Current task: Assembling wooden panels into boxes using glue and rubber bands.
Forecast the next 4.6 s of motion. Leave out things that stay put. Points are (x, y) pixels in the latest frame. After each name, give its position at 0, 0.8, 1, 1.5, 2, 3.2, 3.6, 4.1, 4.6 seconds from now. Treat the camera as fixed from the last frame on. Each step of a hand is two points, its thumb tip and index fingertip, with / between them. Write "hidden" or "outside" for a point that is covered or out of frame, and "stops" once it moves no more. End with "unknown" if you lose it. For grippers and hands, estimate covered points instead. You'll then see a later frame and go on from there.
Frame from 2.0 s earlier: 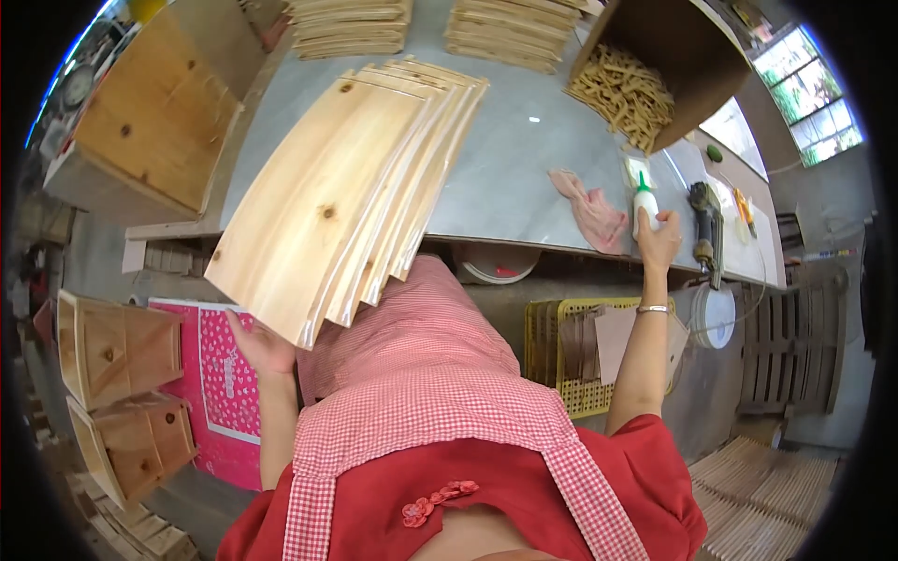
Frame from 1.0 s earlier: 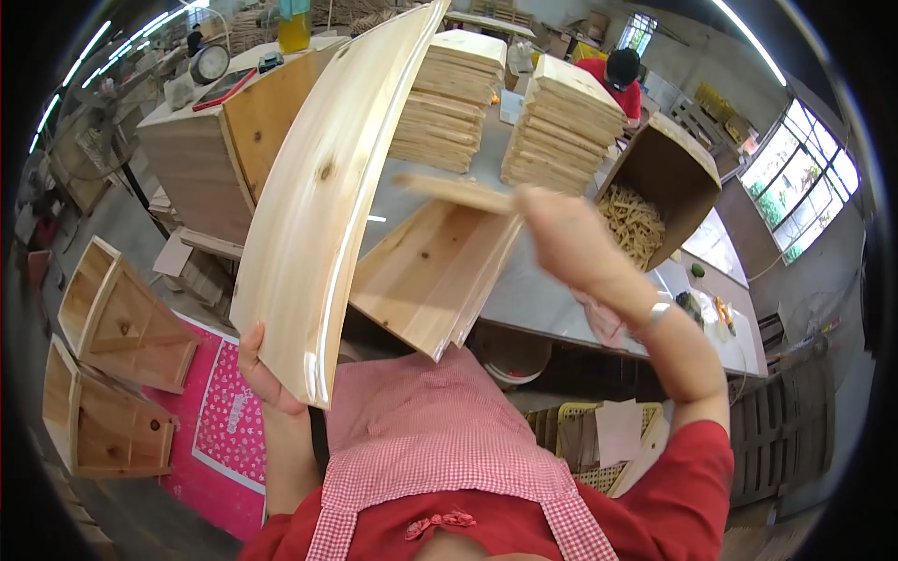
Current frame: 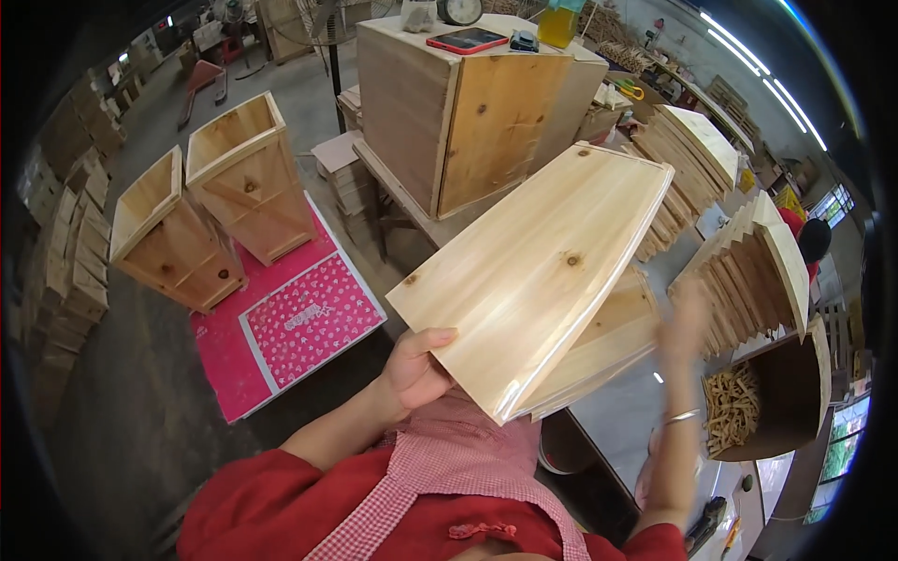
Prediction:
tapered wooden panel with two dark knots: (533, 278) (489, 269) (474, 249) (483, 247) (540, 287) (570, 300) (572, 302) (577, 308) (599, 318)
tapered wooden panel with knotty stripe: (610, 334) (581, 357) (565, 294) (529, 266) stops
plain striped tapered wooden panel: (610, 373) (610, 373) (610, 373) (604, 366) (593, 382) (584, 389) stops
small square plywood board: outside outside outside outside outside outside outside outside (690, 425)
left hand: (448, 334)/(477, 313) (379, 321)/(419, 301) (359, 317)/(400, 297) (363, 323)/(396, 290) (477, 341)/(481, 303) (499, 356)/(502, 337) (511, 350)/(514, 319) (515, 358)/(522, 334) (527, 386)/(517, 373)
right hand: (669, 304)/(680, 283) (515, 419)/(525, 380) (502, 335)/(510, 296) (500, 401)/(540, 347) (540, 442)/(559, 406) (649, 478)/(662, 473) (640, 521)/(646, 528) outside (707, 452)/(711, 446)

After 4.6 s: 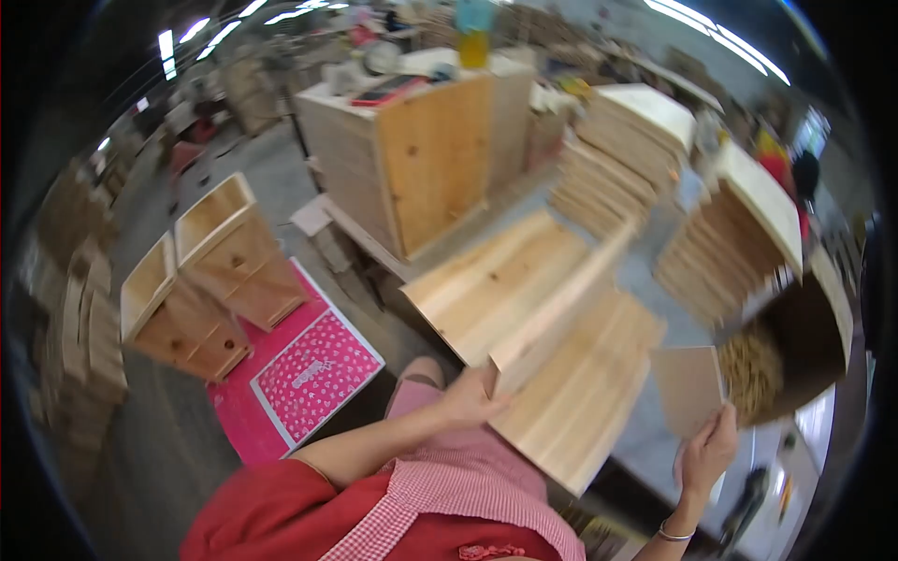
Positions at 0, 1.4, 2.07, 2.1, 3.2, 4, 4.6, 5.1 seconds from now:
tapered wooden panel with two dark knots: (564, 311) (559, 299) (572, 295) stops
small square plywood board: (689, 390) (646, 330) stops
right hand: (719, 411)/(723, 402) (666, 336)/(683, 324) stops

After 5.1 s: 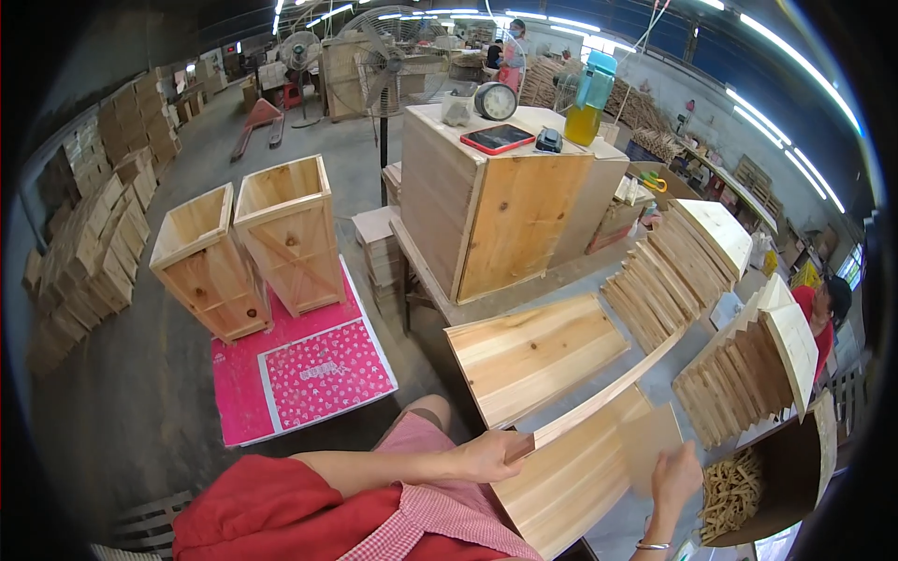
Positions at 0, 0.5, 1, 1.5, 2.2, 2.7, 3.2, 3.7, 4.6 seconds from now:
tapered wooden panel with two dark knots: (606, 393) (608, 393) (601, 396) (598, 397) (589, 399) (587, 396) (589, 401) (599, 397) (605, 399)
left hand: (529, 464)/(517, 452) (527, 467)/(525, 451) (531, 462)/(505, 457) (517, 463)/(513, 451) (511, 460)/(489, 456) (505, 465)/(475, 463) (511, 461)/(479, 461) (525, 463)/(496, 460) (530, 465)/(501, 462)

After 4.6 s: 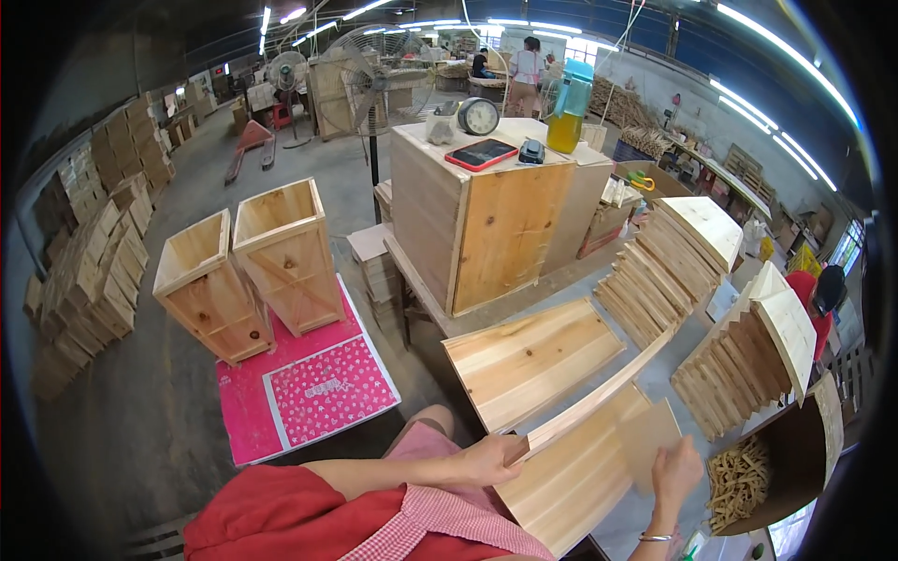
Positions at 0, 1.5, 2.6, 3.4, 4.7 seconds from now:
tapered wooden panel with two dark knots: (600, 396) (552, 385) (546, 396) (596, 408) (575, 389)
tapered wooden panel with small knots: (786, 320) (786, 320) (786, 320) (786, 320) (745, 531)
small square plywood board: (651, 442) (684, 388) (674, 382) (672, 388) (680, 384)
left hand: (531, 464)/(504, 462) (501, 455)/(508, 441) (492, 468)/(498, 449) (526, 474)/(494, 465) (655, 311)/(650, 284)
right hand: (665, 452)/(681, 449) (690, 394)/(703, 393) (682, 382)/(691, 375) (682, 386)/(699, 362) (685, 559)/(700, 559)

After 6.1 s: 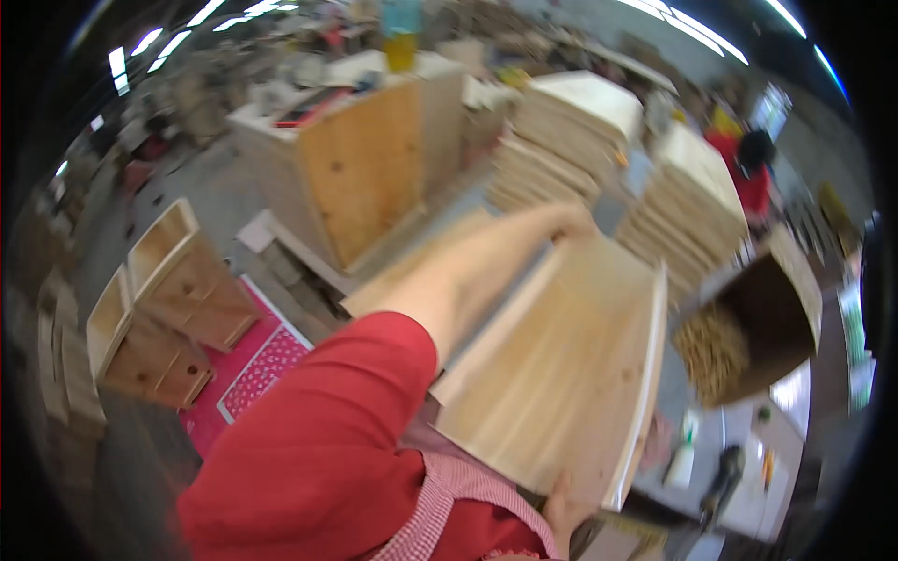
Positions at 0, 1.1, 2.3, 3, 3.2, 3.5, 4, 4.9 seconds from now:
tapered wooden panel with two dark knots: (502, 320) (486, 342) (486, 342) (500, 315) (511, 320) (489, 343) stops
tapered wooden panel with small knots: (631, 386) (634, 394) (616, 405) (627, 384) (632, 386) (626, 382) stops
right hand: (566, 475)/(590, 463) (674, 453)/(683, 421) (547, 497)/(570, 465) (555, 476)/(576, 454) (554, 478)/(593, 451) (676, 496)/(689, 484) (478, 533)/(465, 516) (364, 477)/(364, 468)

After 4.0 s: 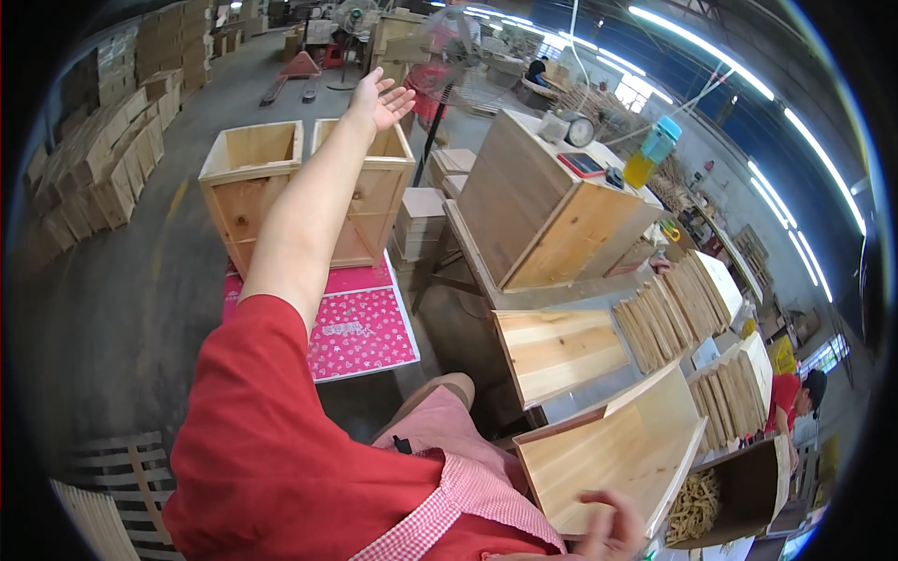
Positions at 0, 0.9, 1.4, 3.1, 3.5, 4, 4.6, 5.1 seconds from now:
small cross-braced wooden panel with legs: (404, 48) (404, 48) (307, 84) (378, 278) (371, 344) (418, 284) (412, 290) (409, 292)
left hand: (382, 69)/(391, 82) (308, 69)/(301, 101) (257, 76)/(271, 96) (326, 300)/(326, 265) (329, 337)/(329, 309) (421, 267)/(418, 264) (410, 278)/(406, 276) (413, 281)/(405, 279)
right hand: (604, 506)/(600, 492) (456, 453)/(454, 446) (454, 446)/(452, 444) (459, 450)/(458, 438) (413, 440)/(430, 387) (472, 447)/(482, 430) (475, 469)/(480, 458) (475, 479)/(478, 474)

